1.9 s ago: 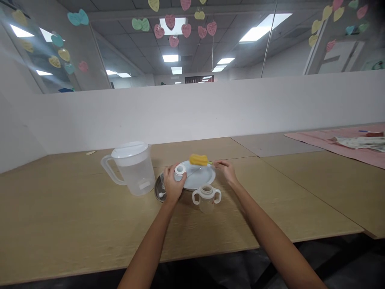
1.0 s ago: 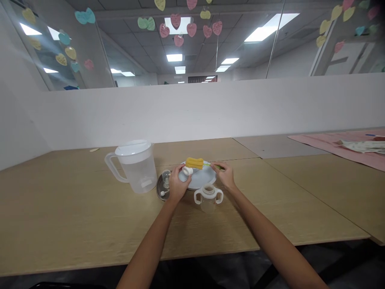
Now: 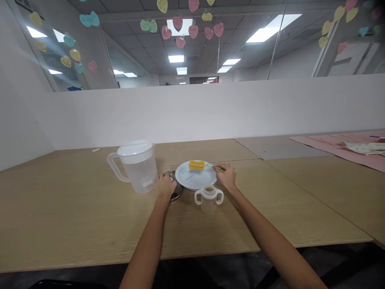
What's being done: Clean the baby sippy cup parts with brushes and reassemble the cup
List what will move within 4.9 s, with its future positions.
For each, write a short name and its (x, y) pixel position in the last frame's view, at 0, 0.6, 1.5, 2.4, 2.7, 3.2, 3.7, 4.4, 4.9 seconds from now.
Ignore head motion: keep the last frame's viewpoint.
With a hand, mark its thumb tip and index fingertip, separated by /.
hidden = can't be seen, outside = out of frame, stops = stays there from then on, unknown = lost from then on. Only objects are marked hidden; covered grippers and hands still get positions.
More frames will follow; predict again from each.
yellow sponge brush with green handle: (203, 165) (203, 166) (203, 166) (204, 164) (205, 164) (206, 162) (201, 170) (196, 171) (196, 173)
clear sippy cup with white handles: (209, 199) (209, 199) (209, 199) (212, 200) (196, 182) (182, 168) (181, 171) (183, 173) (183, 174)
left hand: (171, 181)/(170, 177) (171, 180)/(168, 177) (170, 180)/(168, 178) (220, 207)/(216, 181) (199, 185)/(184, 165) (186, 170)/(177, 161) (187, 175)/(187, 164) (192, 177)/(190, 165) (191, 177)/(190, 165)
right hand: (215, 166)/(214, 167) (215, 166)/(214, 167) (215, 166)/(214, 167) (216, 165)/(215, 167) (218, 165)/(216, 166) (219, 164)/(217, 165) (213, 168)/(213, 170) (206, 172)/(206, 171) (206, 173)/(206, 174)

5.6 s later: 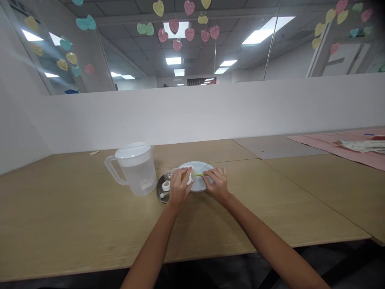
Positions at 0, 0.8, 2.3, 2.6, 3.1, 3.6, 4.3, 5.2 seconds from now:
yellow sponge brush with green handle: (196, 175) (196, 172) (217, 169) (217, 171) (218, 176) (221, 179) stops
clear sippy cup with white handles: (184, 176) (185, 175) (184, 177) (206, 194) (210, 197) (207, 200) stops
thin wire straw brush: (199, 171) (199, 171) (199, 171) (199, 171) (199, 171) (199, 171) (199, 170) (189, 166)
left hand: (192, 180)/(192, 168) (192, 178)/(189, 166) (192, 180)/(179, 167) (211, 204)/(203, 186) (214, 202)/(210, 184) (171, 176)/(174, 174) (173, 182)/(172, 177) (163, 175)/(167, 178)
right hand: (203, 176)/(203, 176) (208, 172)/(207, 173) (228, 177)/(227, 172) (223, 177)/(221, 175) (221, 177)/(221, 177) (215, 165)/(214, 162) (210, 162)/(209, 161) (197, 158)/(193, 154)

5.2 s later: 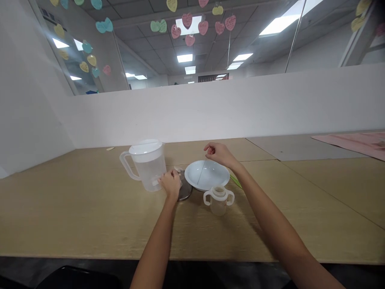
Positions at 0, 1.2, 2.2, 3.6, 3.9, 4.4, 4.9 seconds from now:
thin wire straw brush: (203, 163) hidden (196, 154) (191, 160) (194, 163) (200, 159) (201, 162)
left hand: (173, 171)/(177, 174) (200, 173)/(201, 170) (199, 171)/(200, 169) (197, 170)/(197, 171) (196, 170)/(196, 172) (198, 169)/(199, 167) (197, 173)/(200, 174)
right hand: (208, 156)/(204, 152) (221, 130)/(215, 140) (196, 150)/(200, 159) (191, 157)/(193, 164) (192, 162)/(196, 169) (193, 148)/(195, 166) (188, 158)/(196, 171)

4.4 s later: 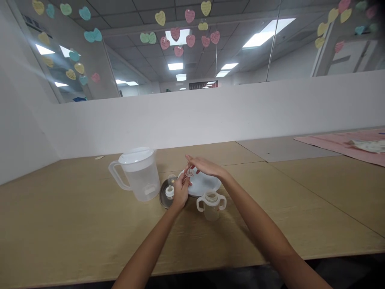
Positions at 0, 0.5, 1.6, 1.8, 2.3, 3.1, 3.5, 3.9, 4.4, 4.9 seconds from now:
thin wire straw brush: (189, 169) (190, 171) hidden hidden hidden (185, 167) (184, 168) (185, 166) (187, 164) (207, 141)
clear silicone nipple with weighted straw: (189, 173) (191, 176) (190, 178) (190, 178) (188, 177) (186, 173) (186, 174) (186, 173) (187, 172) (193, 180)
left hand: (191, 175)/(192, 173) (191, 180)/(193, 180) (191, 179)/(194, 181) (191, 179)/(195, 181) (190, 177)/(192, 177) (187, 175)/(190, 178) (187, 175)/(189, 176) (188, 175)/(190, 180) (189, 175)/(191, 181) (193, 180)/(198, 180)
right hand: (185, 155)/(188, 173) (180, 165)/(189, 177) (180, 171)/(189, 176) (182, 174)/(187, 174) (188, 175)/(188, 177) (182, 159)/(183, 161) (185, 168)/(184, 172) (185, 166)/(185, 166) (186, 160)/(185, 160) (211, 137)/(209, 136)

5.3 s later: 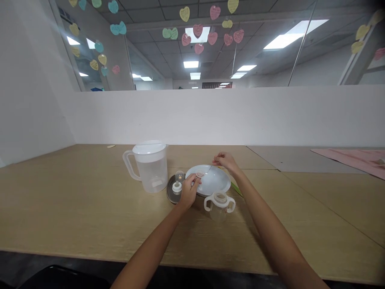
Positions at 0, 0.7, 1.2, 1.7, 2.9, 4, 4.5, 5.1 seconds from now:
white screw collar ring: (177, 187) (177, 187) (177, 187) (177, 187) hidden hidden hidden (189, 173)
thin wire straw brush: (210, 168) (210, 172) (209, 180) stops
clear silicone nipple with weighted straw: (199, 177) (200, 177) (201, 173) (209, 178) (203, 168) (217, 176) (219, 192) (221, 196)
left hand: (199, 178)/(203, 181) (202, 178)/(201, 177) (200, 177)/(200, 176) (193, 174)/(195, 175) (181, 172)/(184, 174) (179, 185)/(184, 183) (176, 176)/(179, 177) (186, 173)/(183, 171)
right hand: (215, 159)/(215, 158) (216, 161)/(218, 156) (203, 177)/(199, 175) (214, 182)/(212, 181) (206, 170)/(204, 171) (220, 181)/(215, 179) (223, 187)/(217, 186) (197, 176)/(192, 167)

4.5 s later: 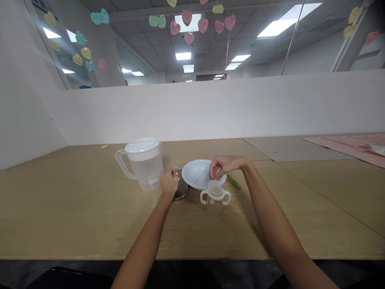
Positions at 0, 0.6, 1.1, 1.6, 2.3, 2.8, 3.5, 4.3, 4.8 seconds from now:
left hand: (172, 172)/(175, 174) (181, 169)/(179, 167) (190, 169)/(190, 167) (186, 166)/(190, 165) (190, 169)/(192, 168) (193, 175)/(192, 165) (192, 173)/(190, 165) (187, 176)/(188, 165) (194, 174)/(192, 165)
right hand: (218, 181)/(212, 180) (192, 171)/(187, 163) (187, 169)/(192, 166) (188, 163)/(191, 169) (189, 161)/(195, 169) (189, 162)/(196, 168) (190, 159)/(194, 165) (190, 162)/(192, 165) (189, 165)/(193, 167)

